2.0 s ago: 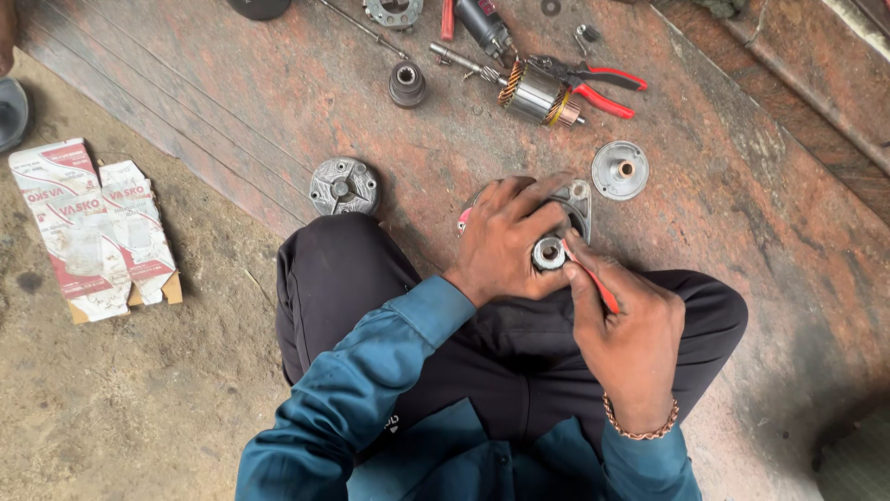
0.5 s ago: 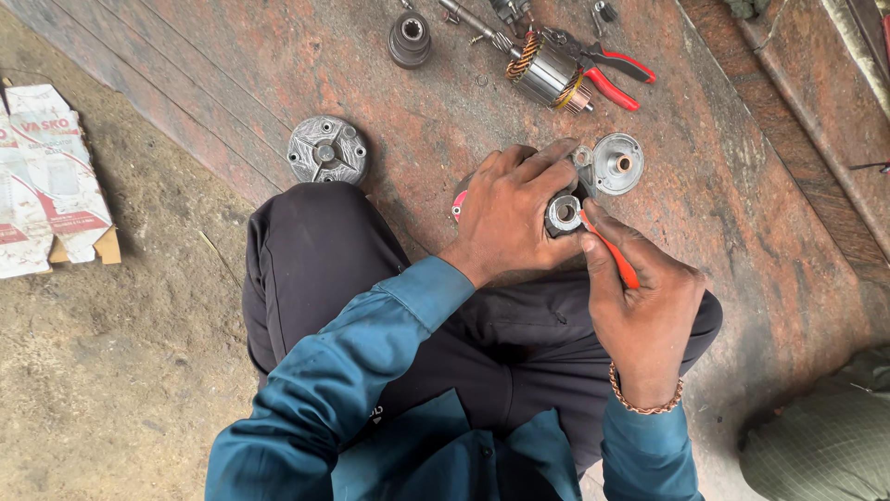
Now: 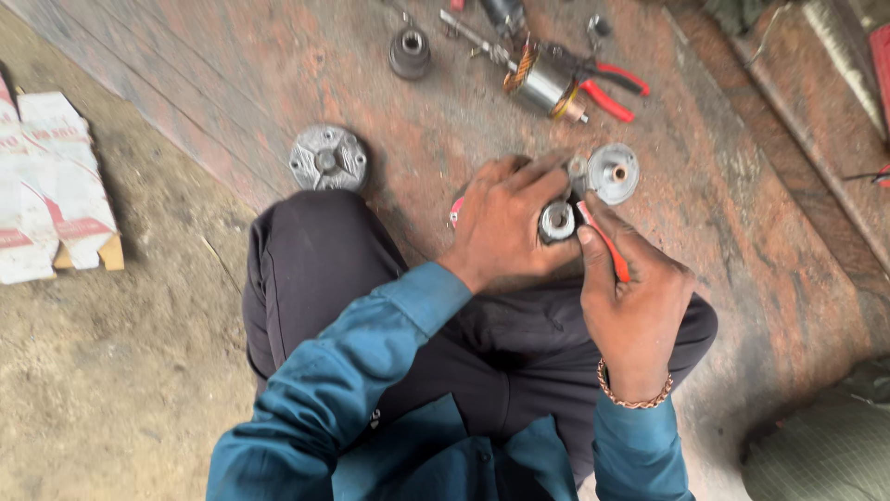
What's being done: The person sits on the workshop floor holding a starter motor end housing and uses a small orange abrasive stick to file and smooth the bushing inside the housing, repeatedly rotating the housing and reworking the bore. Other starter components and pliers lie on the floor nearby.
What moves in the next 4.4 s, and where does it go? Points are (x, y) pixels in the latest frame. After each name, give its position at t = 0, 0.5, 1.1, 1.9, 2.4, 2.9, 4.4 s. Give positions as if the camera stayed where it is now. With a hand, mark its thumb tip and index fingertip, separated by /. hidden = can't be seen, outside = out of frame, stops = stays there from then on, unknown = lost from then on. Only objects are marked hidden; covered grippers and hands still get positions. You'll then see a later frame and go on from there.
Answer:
orange abrasive stick: (606, 245) (623, 249) (645, 255) (594, 222) (599, 219) stops
right hand: (590, 234)/(596, 199) (824, 269)/(881, 229) (627, 245)/(630, 201) (606, 247)/(588, 223) (619, 242)/(590, 214) (617, 237)/(595, 223) (620, 240)/(588, 211)

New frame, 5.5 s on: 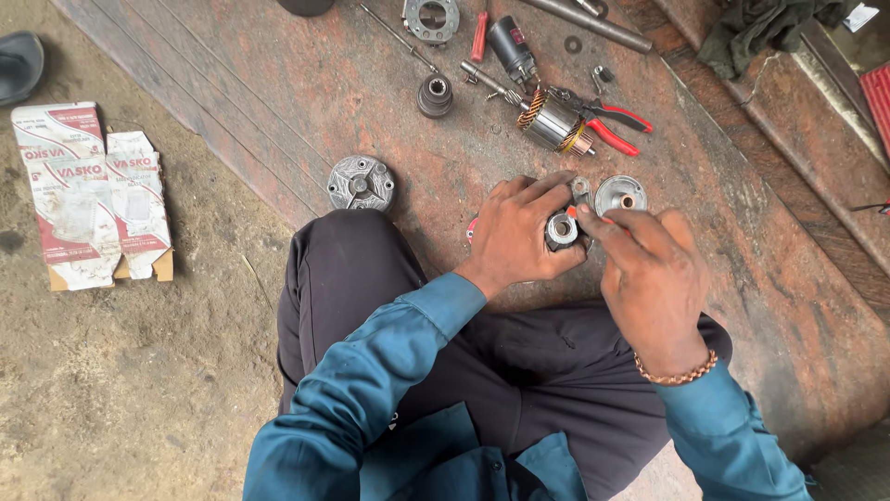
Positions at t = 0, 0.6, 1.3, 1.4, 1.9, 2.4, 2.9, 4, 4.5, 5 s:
starter motor end housing: (562, 218) (565, 214) (561, 220) (560, 222) (564, 221) (577, 226) (574, 237) (568, 219) (569, 220) (606, 246)
orange abrasive stick: (590, 221) (596, 223) (602, 236) (584, 221) (621, 235) (617, 250) (603, 248) (596, 221) (642, 252) (650, 288)
left hand: (578, 252)/(567, 201) (580, 251)/(568, 196) (576, 252)/(566, 200) (576, 256)/(570, 195) (579, 256)/(567, 201) (594, 259)/(579, 207) (592, 272)/(586, 218) (587, 253)/(578, 194) (584, 257)/(575, 208) (611, 289)/(603, 251)
right hand: (616, 250)/(583, 216) (620, 249)/(590, 216) (616, 262)/(584, 224) (603, 250)/(578, 218) (620, 247)/(621, 211) (629, 270)/(617, 234) (626, 265)/(606, 235) (624, 243)/(596, 218) (639, 263)/(644, 233) (649, 303)/(656, 279)

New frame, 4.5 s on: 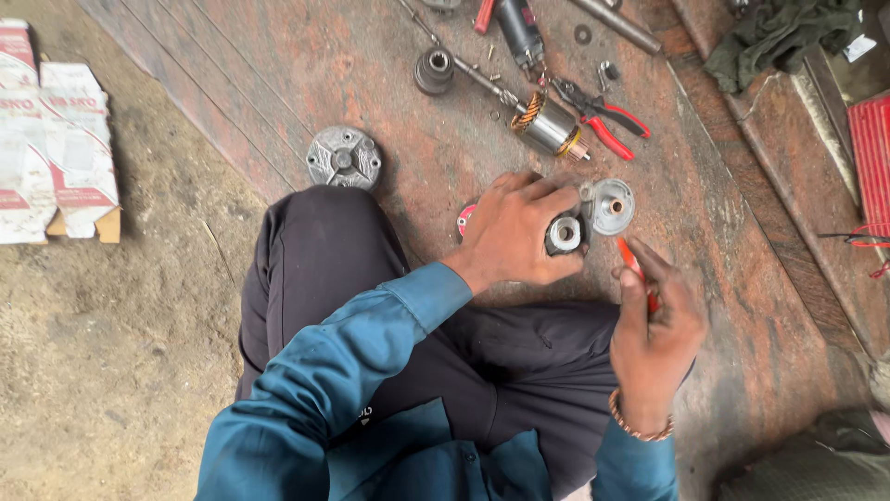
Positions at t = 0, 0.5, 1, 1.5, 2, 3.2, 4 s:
starter motor end housing: (563, 223) (606, 259) (578, 212) (570, 219) (571, 216) (576, 221) (577, 222)
orange abrasive stick: (633, 264) (631, 297) (618, 305) (583, 276) (579, 271) (587, 280) (588, 286)
left hand: (573, 263)/(570, 211) (605, 303)/(603, 265) (609, 265)/(590, 219) (588, 262)/(568, 220) (582, 254)/(568, 223) (595, 254)/(570, 225) (594, 255)/(573, 224)
right hand: (629, 275)/(637, 245) (628, 312)/(636, 288) (607, 314)/(633, 286) (581, 292)/(586, 267) (586, 297)/(585, 267) (586, 293)/(575, 274) (588, 296)/(574, 272)

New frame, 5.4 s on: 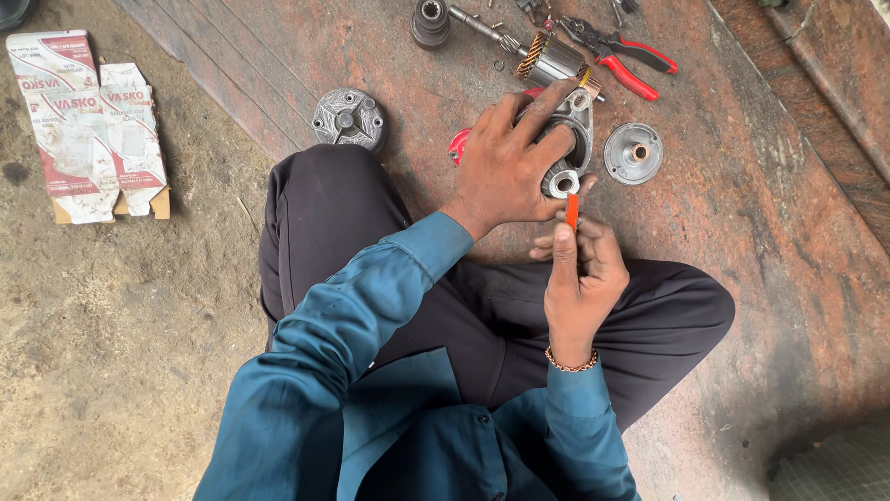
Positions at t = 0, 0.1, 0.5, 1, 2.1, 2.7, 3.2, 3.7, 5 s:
orange abrasive stick: (572, 216) (573, 216) (557, 211) (560, 209) (584, 221) (555, 223) (551, 253) (553, 234) (567, 244)
left hand: (592, 176)/(562, 142) (595, 178)/(562, 140) (596, 178)/(562, 142) (595, 177)/(560, 143) (591, 182)/(561, 145) (592, 181)/(559, 141) (587, 176)/(560, 141) (575, 176)/(564, 140) (572, 200)/(584, 156)
right hand: (564, 227)/(562, 218) (560, 228)/(553, 232) (549, 221)/(537, 235) (553, 223)/(540, 242) (579, 236)/(565, 253) (546, 223)/(559, 198) (544, 217)/(554, 191) (548, 201)/(564, 171) (553, 227)/(576, 198)

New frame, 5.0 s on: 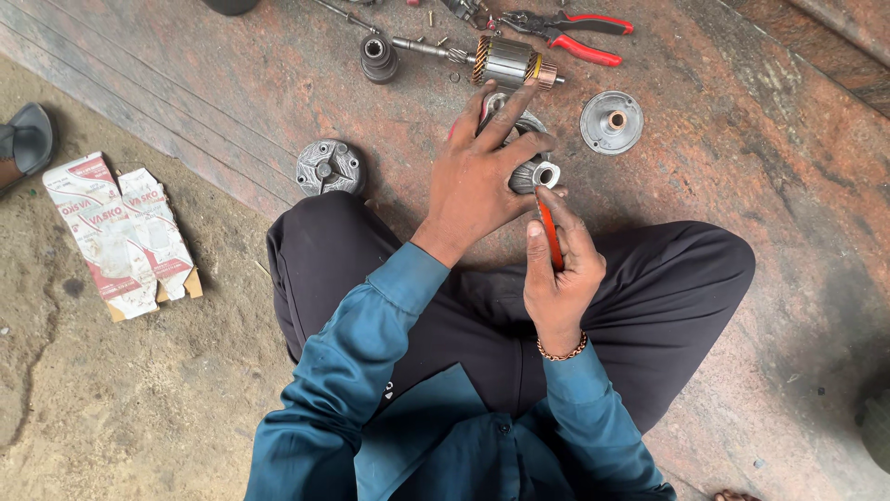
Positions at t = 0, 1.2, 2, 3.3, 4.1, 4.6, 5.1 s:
left hand: (550, 191)/(547, 147) (557, 179)/(529, 143) stops
right hand: (533, 223)/(548, 190) (536, 207)/(542, 184) stops

